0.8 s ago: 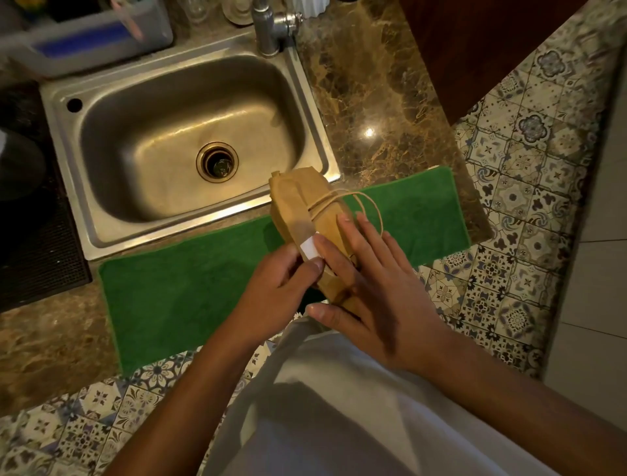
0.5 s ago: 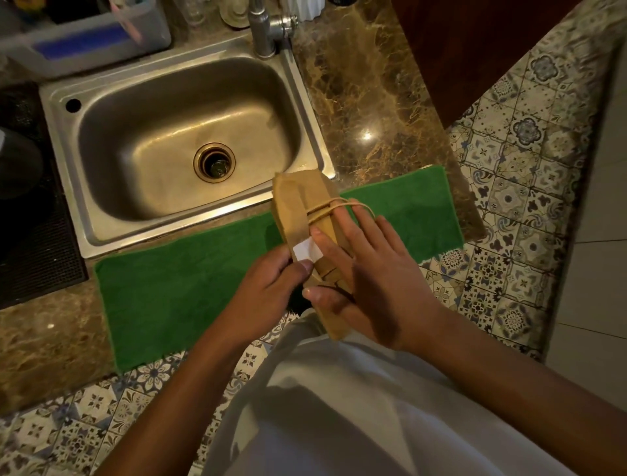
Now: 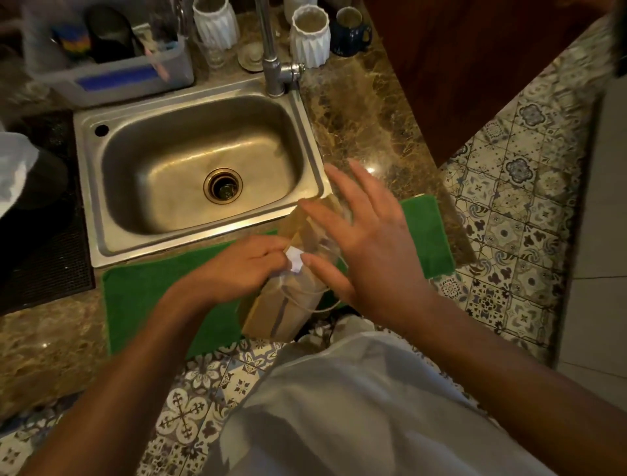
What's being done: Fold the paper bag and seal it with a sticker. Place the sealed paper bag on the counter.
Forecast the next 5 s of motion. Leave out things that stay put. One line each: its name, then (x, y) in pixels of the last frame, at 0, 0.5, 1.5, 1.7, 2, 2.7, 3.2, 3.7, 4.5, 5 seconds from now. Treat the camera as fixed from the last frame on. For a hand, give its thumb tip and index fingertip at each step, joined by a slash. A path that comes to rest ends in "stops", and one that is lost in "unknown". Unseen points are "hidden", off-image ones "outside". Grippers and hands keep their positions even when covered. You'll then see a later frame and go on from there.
brown paper bag with white sticker: (290, 275) (283, 262) (289, 247) (289, 245) (288, 243) (271, 247) (249, 273) (265, 311) (452, 399) outside
left hand: (294, 261)/(304, 271) (271, 242)/(257, 236) (223, 232)/(232, 230) (215, 229)/(221, 216) (216, 226)/(212, 200) (188, 229)/(165, 196) (159, 257)/(144, 231) (166, 302)/(156, 288) (390, 340)/(388, 326) (609, 414)/outside
right hand: (307, 253)/(310, 205) (280, 238)/(286, 219) (324, 207)/(318, 205) (336, 203)/(325, 201) (336, 203)/(326, 199) (325, 199)/(318, 168) (305, 219)/(300, 189) (320, 255)/(330, 210) (530, 379)/(539, 360) outside

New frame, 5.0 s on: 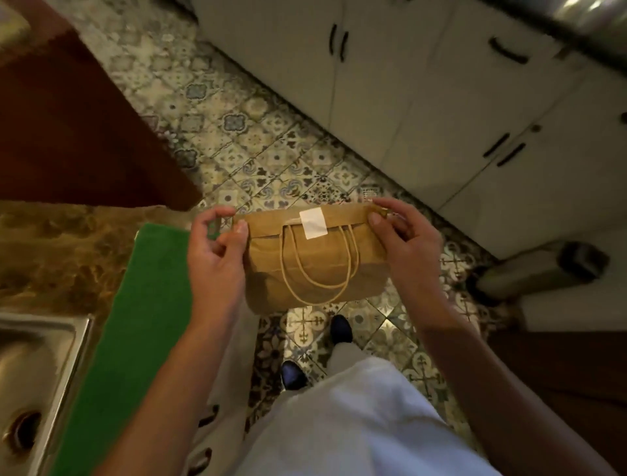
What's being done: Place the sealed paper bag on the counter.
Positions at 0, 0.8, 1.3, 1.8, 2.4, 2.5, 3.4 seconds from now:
brown paper bag with white sticker: (315, 256) (518, 105) outside outside outside outside outside
left hand: (242, 223)/(236, 210) (469, 40)/(474, 19) outside outside outside outside outside
right hand: (373, 216)/(373, 202) (608, 89)/(617, 73) outside outside outside outside outside

